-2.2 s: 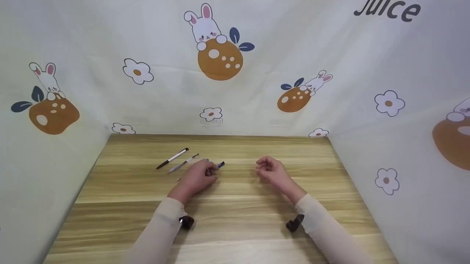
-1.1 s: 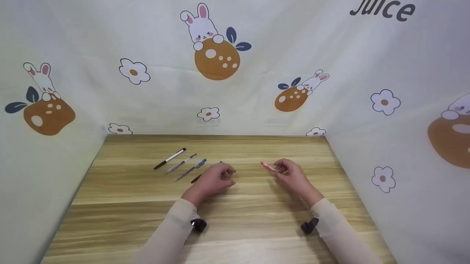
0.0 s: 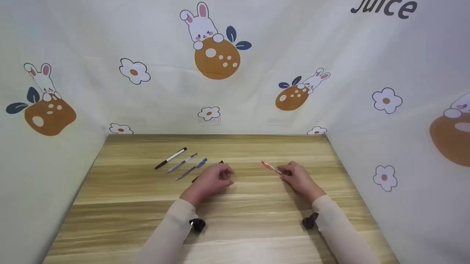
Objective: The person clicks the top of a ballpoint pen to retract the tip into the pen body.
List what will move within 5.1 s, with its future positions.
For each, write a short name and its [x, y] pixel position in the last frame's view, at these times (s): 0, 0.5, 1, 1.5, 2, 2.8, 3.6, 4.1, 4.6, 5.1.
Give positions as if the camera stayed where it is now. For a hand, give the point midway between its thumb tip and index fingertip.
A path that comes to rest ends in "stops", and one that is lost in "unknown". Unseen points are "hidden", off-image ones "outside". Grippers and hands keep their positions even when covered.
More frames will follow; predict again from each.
orange-red ballpoint pen: [275, 169] [276, 170] [275, 170] [276, 171] [274, 168] [262, 170] [250, 173] [247, 174] [244, 176] [240, 174]
left hand: [230, 181] [230, 181] [228, 180] [227, 180] [227, 180] [230, 174] [236, 166] [239, 164] stops
right hand: [276, 175] [277, 176] [277, 177] [277, 177] [273, 175] [260, 178] [249, 181] [246, 183] [242, 184] [237, 184]

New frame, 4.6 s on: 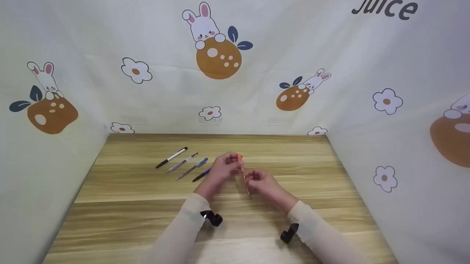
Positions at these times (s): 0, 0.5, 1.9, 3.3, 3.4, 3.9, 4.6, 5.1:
orange-red ballpoint pen: [245, 175] [240, 174] [240, 173] [240, 171] stops
left hand: [240, 163] [239, 162] [240, 159] [237, 156] [237, 156] [236, 156] [228, 157] [214, 157]

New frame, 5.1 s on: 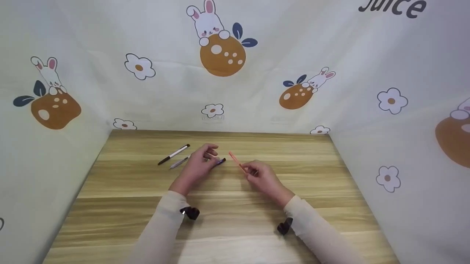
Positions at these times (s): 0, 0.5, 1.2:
left hand: [216, 155] [208, 155] [204, 155]

